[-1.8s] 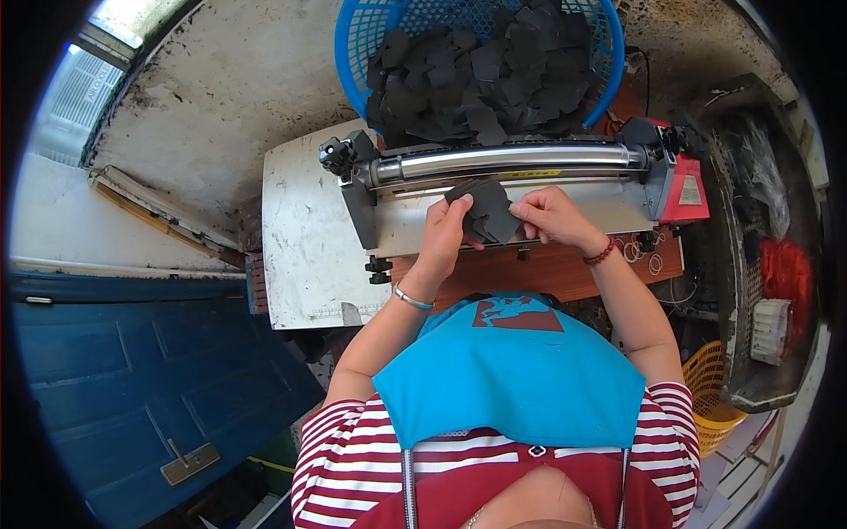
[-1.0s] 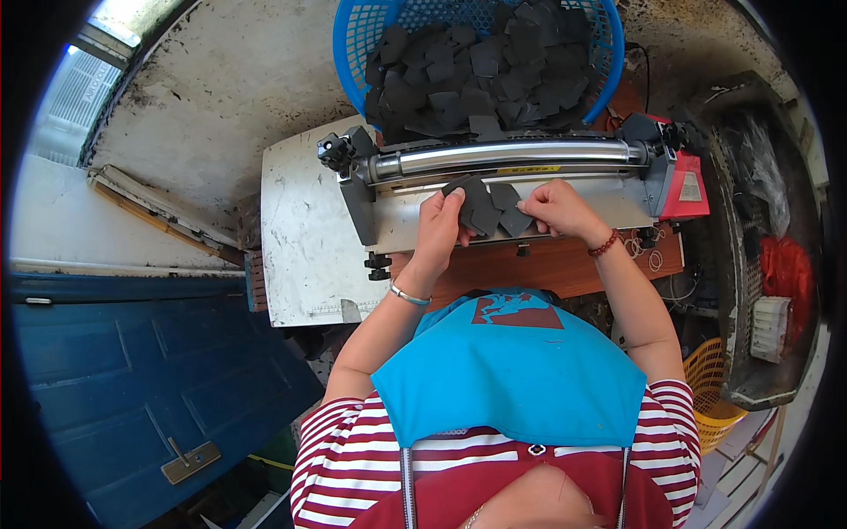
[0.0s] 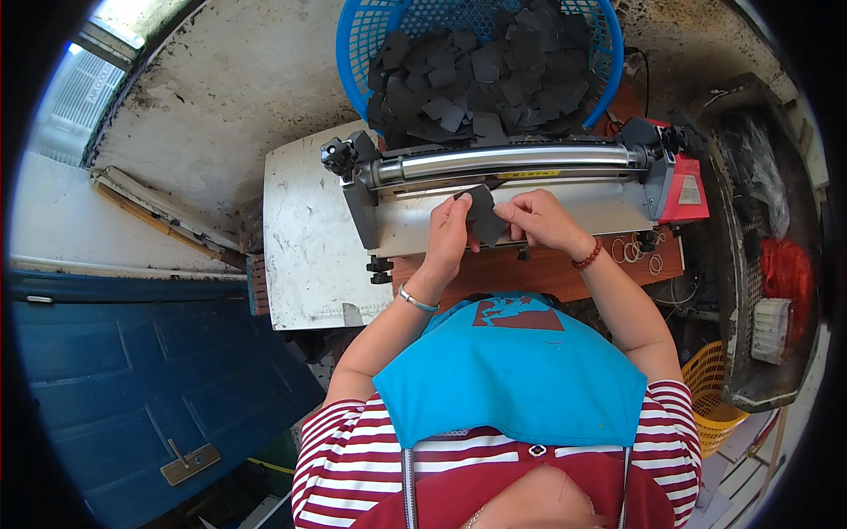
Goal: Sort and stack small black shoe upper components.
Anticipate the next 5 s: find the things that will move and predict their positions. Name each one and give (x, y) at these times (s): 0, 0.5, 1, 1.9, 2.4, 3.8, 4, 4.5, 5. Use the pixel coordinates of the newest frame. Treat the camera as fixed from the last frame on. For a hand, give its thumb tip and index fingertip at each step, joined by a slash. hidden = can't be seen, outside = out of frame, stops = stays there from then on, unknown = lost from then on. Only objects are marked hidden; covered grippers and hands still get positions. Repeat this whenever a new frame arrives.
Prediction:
small bunch of black shoe pieces: (483, 214) (493, 187) hidden hidden hidden hidden hidden hidden hidden
thick stack of black shoe pieces: hidden (691, 144) (691, 144) (717, 185) (621, 239) (576, 316) (577, 316) (578, 318) (574, 293)
white rubber band: hidden hidden hidden (713, 178) (599, 248) (583, 311) (584, 309) (601, 310) (585, 318)
left hand: (463, 195)/(479, 206) (463, 205)/(479, 194) (487, 227)/(500, 220) (557, 265)/(566, 252) (617, 270)/(610, 211) (573, 322)/(599, 269) (578, 320)/(600, 273) (578, 322)/(596, 286) (569, 295)/(580, 266)
right hand: (499, 208)/(508, 227) (506, 188)/(518, 204) (714, 172)/(716, 167) (730, 201)/(729, 172) (647, 286)/(654, 230) (605, 308)/(601, 300) (603, 303)/(603, 298) (629, 305)/(623, 310) (596, 342)/(604, 335)

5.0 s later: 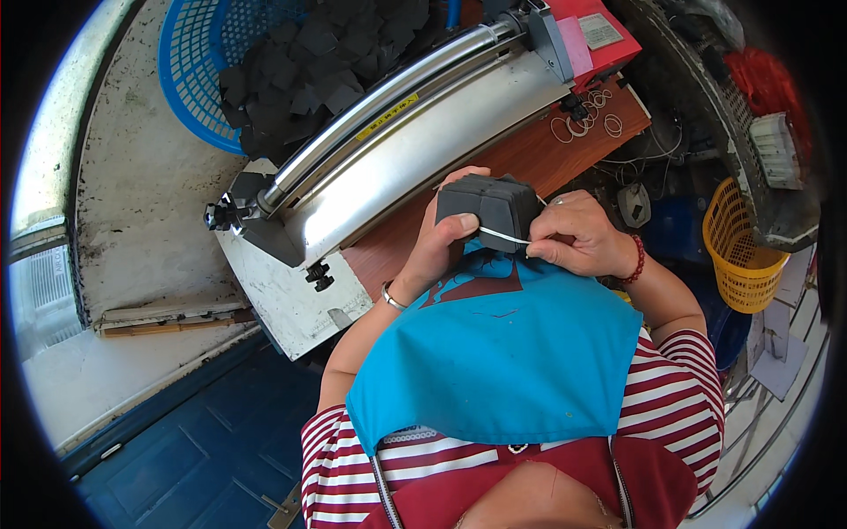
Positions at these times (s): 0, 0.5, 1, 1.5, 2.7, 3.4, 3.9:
thick stack of black shoe pieces: (490, 212) (484, 186) (502, 201) (479, 199) (505, 188) (467, 179) (437, 184)
white rubber band: (504, 237) (553, 161) (585, 127) hidden hidden hidden hidden
left hand: (470, 222)/(485, 178) (467, 191)/(477, 155) (508, 205)/(496, 184) (477, 198)/(467, 181) (479, 231)/(471, 199) (457, 182)/(441, 181) (440, 181)/(456, 170)
right hand: (529, 259)/(541, 246) (552, 173)/(553, 172) (582, 118)/(581, 122) (537, 153)/(540, 144) (522, 188)/(518, 186) (471, 190)/(466, 182) (461, 176)/(445, 184)

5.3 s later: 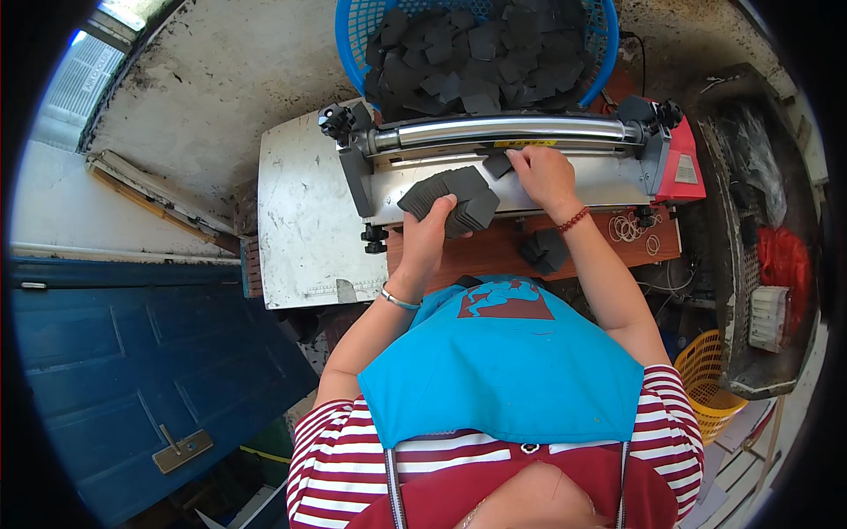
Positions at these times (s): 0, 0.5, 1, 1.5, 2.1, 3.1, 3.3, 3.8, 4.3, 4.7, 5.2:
thick stack of black shoe pieces: (450, 200) (446, 189) (448, 180) (452, 177) (459, 176) (457, 178) (459, 179) (456, 178) (454, 176) (462, 174) (464, 174)
left hand: (448, 197)/(457, 191) (446, 186)/(454, 177) (454, 178)/(460, 167) (456, 175)/(460, 164) (463, 173)/(466, 162) (464, 174)/(467, 168) (460, 176)/(463, 167) (456, 174)/(458, 167) (455, 171)/(459, 164) (464, 170)/(468, 164) (477, 172)/(480, 160)
right hand: (507, 160)/(522, 174) (498, 186)/(509, 205) (491, 177)/(505, 197) (500, 161)/(518, 186) (494, 166)/(508, 191) (504, 177)/(516, 200) (508, 176)/(522, 198) (507, 176)/(522, 199) (504, 181)/(518, 200) (506, 168)/(518, 188) (516, 159)/(529, 184)

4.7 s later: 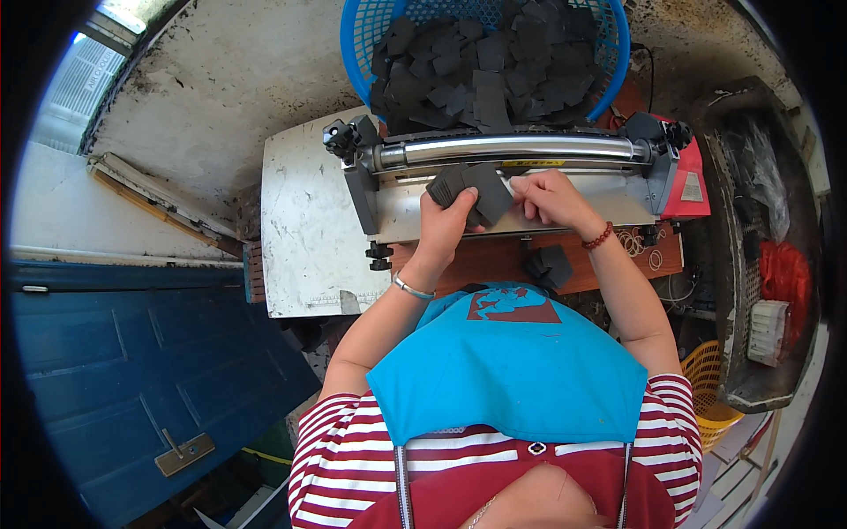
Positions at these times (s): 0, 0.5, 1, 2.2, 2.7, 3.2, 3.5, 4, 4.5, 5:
thick stack of black shoe pieces: (468, 193) (471, 193) (482, 194) (479, 194) (499, 194) (490, 191) (475, 192) (476, 189) (467, 187) (466, 185)
left hand: (471, 189)/(475, 182) (484, 191)/(488, 178) (484, 186)/(493, 185) (481, 186)/(493, 188) (485, 186)/(500, 194) (478, 182)/(487, 191) (459, 183)/(473, 195) (460, 182)/(473, 193) (449, 180)/(465, 194) (451, 179)/(466, 192)
right hand: (513, 186)/(524, 206) (523, 177)/(535, 202) (510, 198)/(515, 215) (518, 183)/(527, 203) (519, 195)/(511, 208) (526, 198)/(535, 222) (528, 187)/(541, 211) (518, 192)/(526, 212) (532, 184)/(543, 206) (532, 198)/(542, 217)

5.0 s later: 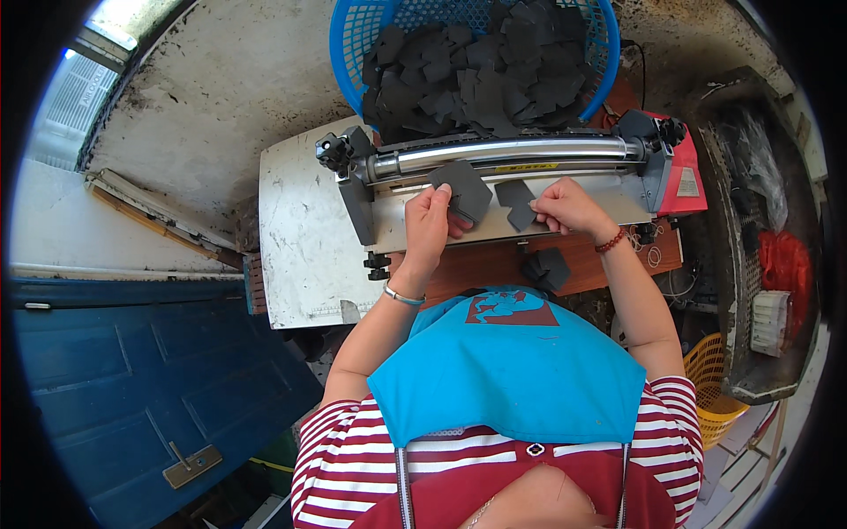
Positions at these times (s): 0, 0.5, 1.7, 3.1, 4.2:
thick stack of black shoe pieces: (461, 192) (478, 196) (499, 200) hidden hidden
left hand: (445, 187)/(460, 199) (454, 189)/(471, 197) (470, 195)/(486, 195) (466, 107)/(467, 99) (488, 55)/(482, 50)
right hand: (527, 202)/(537, 220) (517, 199)/(526, 219) (515, 201)/(526, 222) (498, 87)/(511, 91) (503, 61)/(507, 59)

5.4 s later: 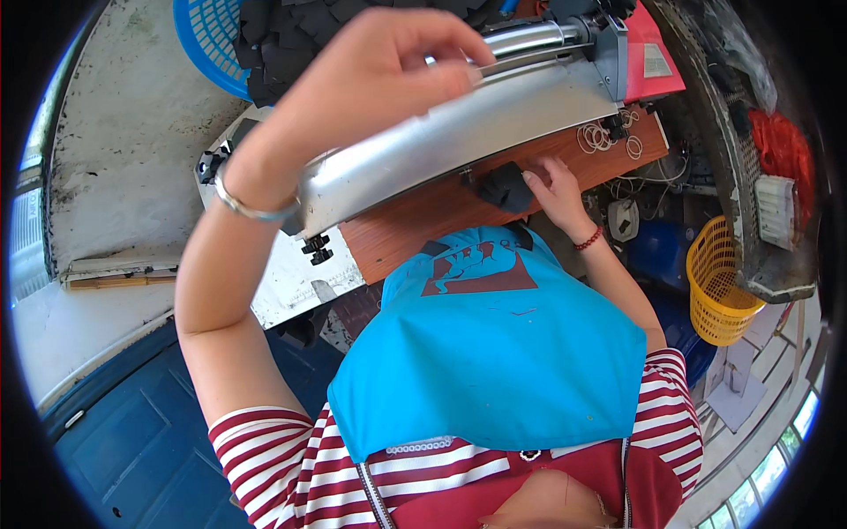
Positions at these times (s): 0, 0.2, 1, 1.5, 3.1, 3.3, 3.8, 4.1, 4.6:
stack of black shoe pieces: (504, 188) (506, 189) (506, 197) (508, 196) (494, 174) (493, 153) (445, 141) (434, 146) (379, 162)
left hand: (461, 84)/(470, 71) (496, 245)/(503, 236) (489, 219)/(489, 214) (488, 216)/(490, 213) (494, 153)/(499, 145) (495, 150)/(497, 134) (447, 131)/(459, 121) (431, 142)/(440, 130) (372, 155)/(378, 140)
right hand: (527, 174)/(531, 164) (515, 186)/(526, 170) (511, 204)/(514, 178) (513, 201)/(516, 180) (525, 169)/(509, 164) (512, 160)/(502, 156) (508, 139)/(505, 136) (485, 150)/(484, 158) (441, 156)/(449, 171)

